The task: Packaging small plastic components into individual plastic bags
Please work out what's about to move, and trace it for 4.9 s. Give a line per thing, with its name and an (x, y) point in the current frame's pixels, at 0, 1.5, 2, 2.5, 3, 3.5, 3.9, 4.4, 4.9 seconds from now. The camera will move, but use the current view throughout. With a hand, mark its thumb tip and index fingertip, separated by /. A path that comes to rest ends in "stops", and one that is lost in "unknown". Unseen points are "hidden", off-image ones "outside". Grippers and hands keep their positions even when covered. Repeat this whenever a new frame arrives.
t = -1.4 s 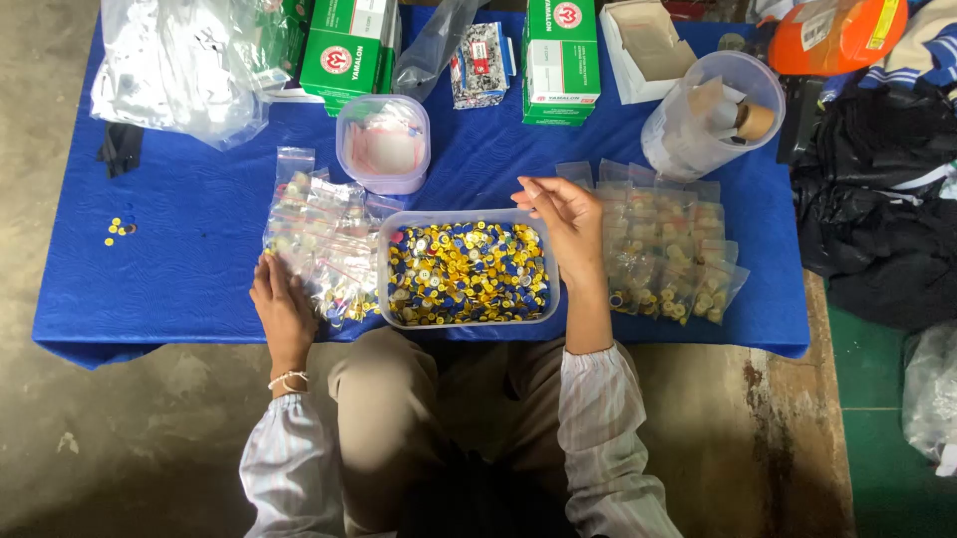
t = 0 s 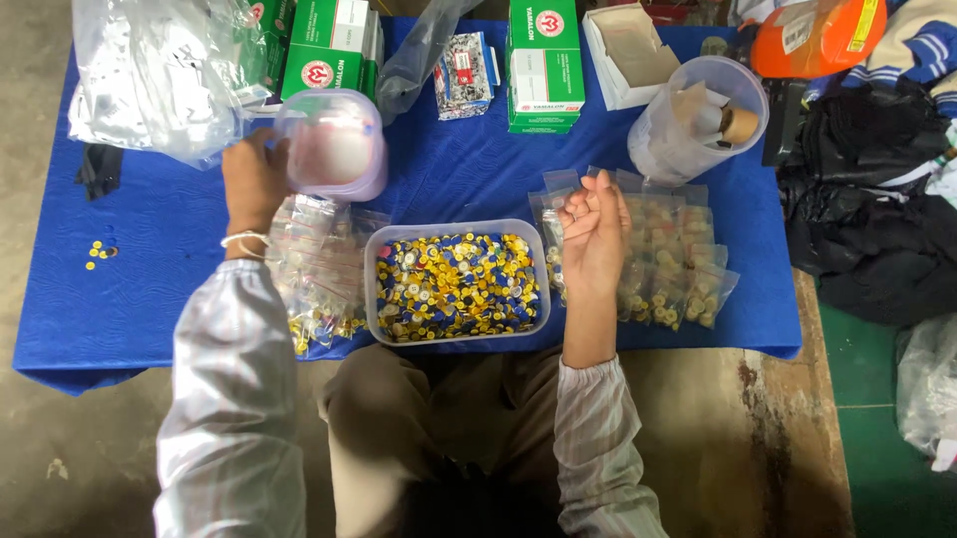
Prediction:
small clear zip bag: hidden hidden hidden hidden (477, 240) (494, 220) (469, 246) (476, 250) (478, 250)
small square translucent container of empty bags: (332, 143) (361, 158) (361, 171) stops
left hand: (283, 141)/(279, 138) (386, 192)/(352, 154) (377, 202)/(355, 185) (371, 166)/(351, 154) (500, 291)/(480, 197) (468, 234)/(472, 242) (469, 232)/(458, 253) (472, 242)/(473, 249) (463, 250)/(457, 262)
right hand: (603, 177)/(585, 179) (604, 178)/(586, 181) (602, 177)/(583, 180) (593, 178)/(575, 181) (485, 233)/(487, 196) (509, 214)/(526, 191) (465, 255)/(480, 242) (487, 248)/(474, 245) (487, 243)/(480, 238)

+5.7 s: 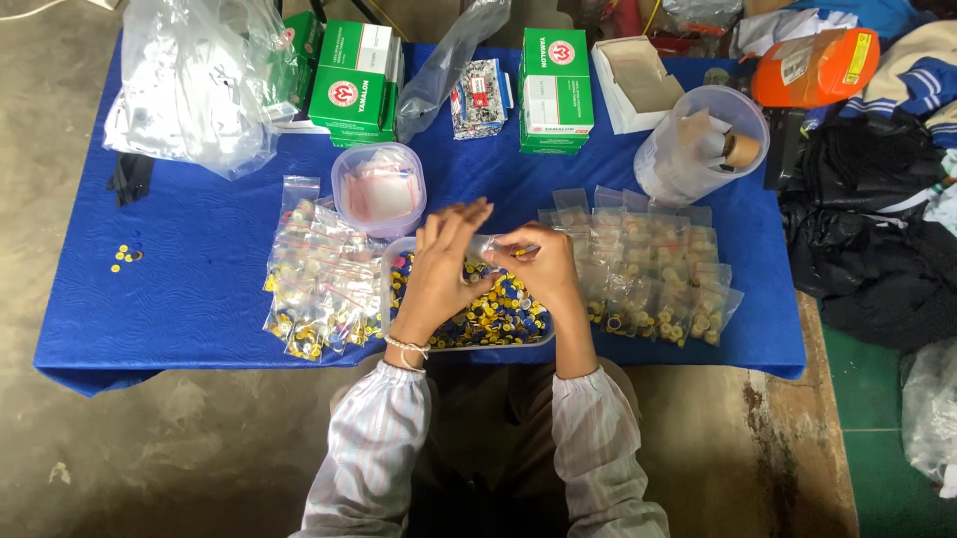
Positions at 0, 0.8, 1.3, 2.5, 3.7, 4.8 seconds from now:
small clear zip bag: (484, 248) (496, 251) (469, 237) (425, 225) (491, 265) (493, 258)
left hand: (488, 274)/(492, 211) (501, 259)/(498, 243) (469, 245)/(464, 238) (442, 239)/(423, 209) (487, 284)/(488, 249) (488, 272)/(494, 242)
right hand: (492, 253)/(495, 239) (495, 253)/(509, 241) (506, 237)/(503, 230) (463, 305)/(460, 296) (510, 255)/(507, 242) (510, 251)/(506, 238)

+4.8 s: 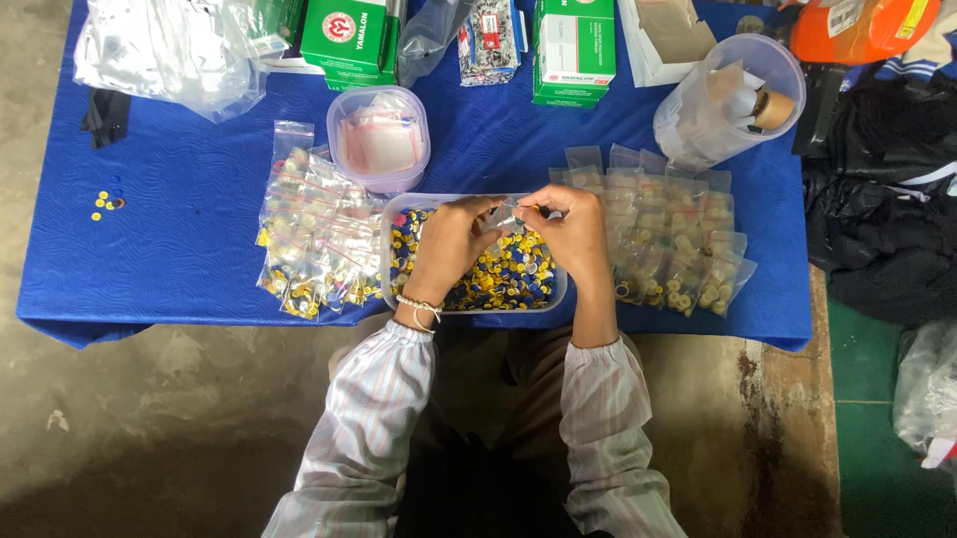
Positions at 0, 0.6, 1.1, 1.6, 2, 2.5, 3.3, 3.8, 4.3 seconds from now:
right hand: (521, 212)/(518, 197) (509, 215)/(509, 202) (510, 214)/(513, 202) (510, 216)/(512, 203) (512, 220)/(505, 205) (513, 220)/(503, 203) (510, 215)/(501, 200) (518, 225)/(504, 211) (514, 208)/(502, 193)

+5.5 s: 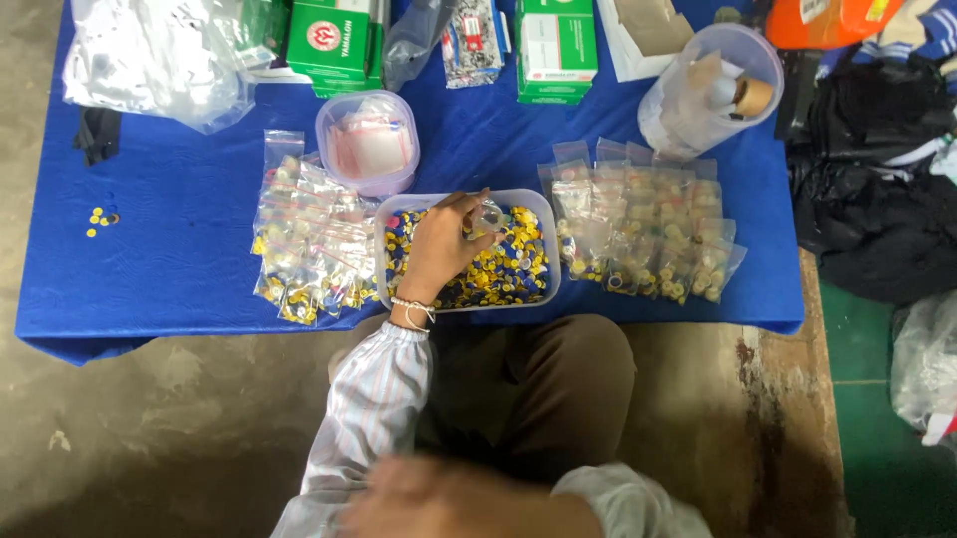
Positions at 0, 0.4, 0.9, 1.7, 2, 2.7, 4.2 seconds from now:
small clear zip bag: (486, 218) (460, 187) (456, 182) (454, 195) (475, 206) (486, 199) (486, 203)
left hand: (491, 234)/(490, 190) (471, 202)/(457, 150) (474, 197)/(448, 144) (466, 212)/(457, 160) (479, 224)/(477, 175) (493, 215)/(487, 176) (495, 219)/(489, 179)

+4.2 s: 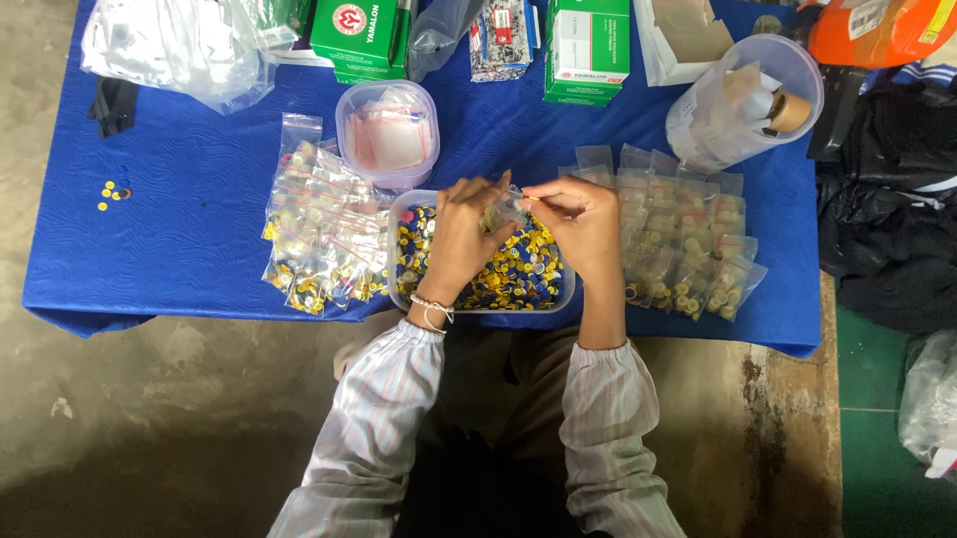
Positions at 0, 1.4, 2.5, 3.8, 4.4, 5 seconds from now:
small clear zip bag: (505, 209) (501, 209) (481, 185) (500, 201) stops
left hand: (514, 226)/(511, 185) (511, 227)/(510, 181) (494, 209)/(482, 154) (507, 221)/(506, 174) (508, 226)/(513, 178) (511, 226)/(514, 178)
right hand: (529, 203)/(522, 185) (522, 209)/(512, 196) (485, 256)/(490, 259) (531, 199)/(539, 179) (528, 198)/(528, 180) (527, 200)/(523, 181)

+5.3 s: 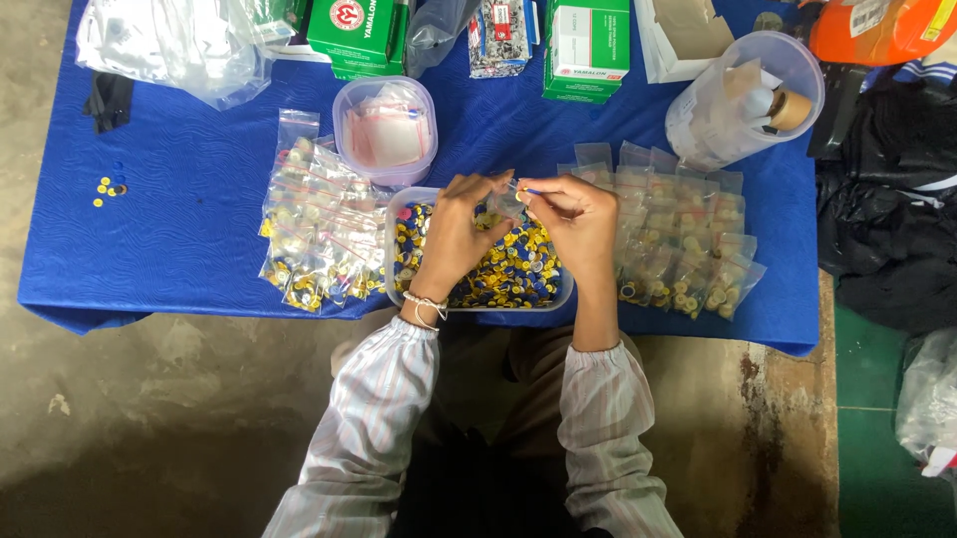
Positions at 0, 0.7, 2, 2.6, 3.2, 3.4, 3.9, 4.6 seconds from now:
small clear zip bag: (502, 203) (504, 207) (490, 195) (490, 190) (487, 190) (488, 191) (492, 195) (503, 209)
pinch of small yellow plastic components: hidden hidden hidden hidden (512, 227) (536, 216) (534, 223) (530, 208)
left hand: (511, 222)/(512, 181) (515, 222)/(514, 177) (505, 215)/(495, 182) (498, 211)/(493, 180) (502, 208)/(490, 176) (501, 212)/(493, 176) (501, 218)/(492, 189) (504, 232)/(510, 187)
right hand: (525, 197)/(521, 176) (517, 197)/(517, 178) (503, 250)/(512, 234) (494, 247)/(496, 236) (508, 239)/(508, 220) (534, 226)/(532, 211) (536, 231)/(527, 215) (531, 218)/(522, 200)

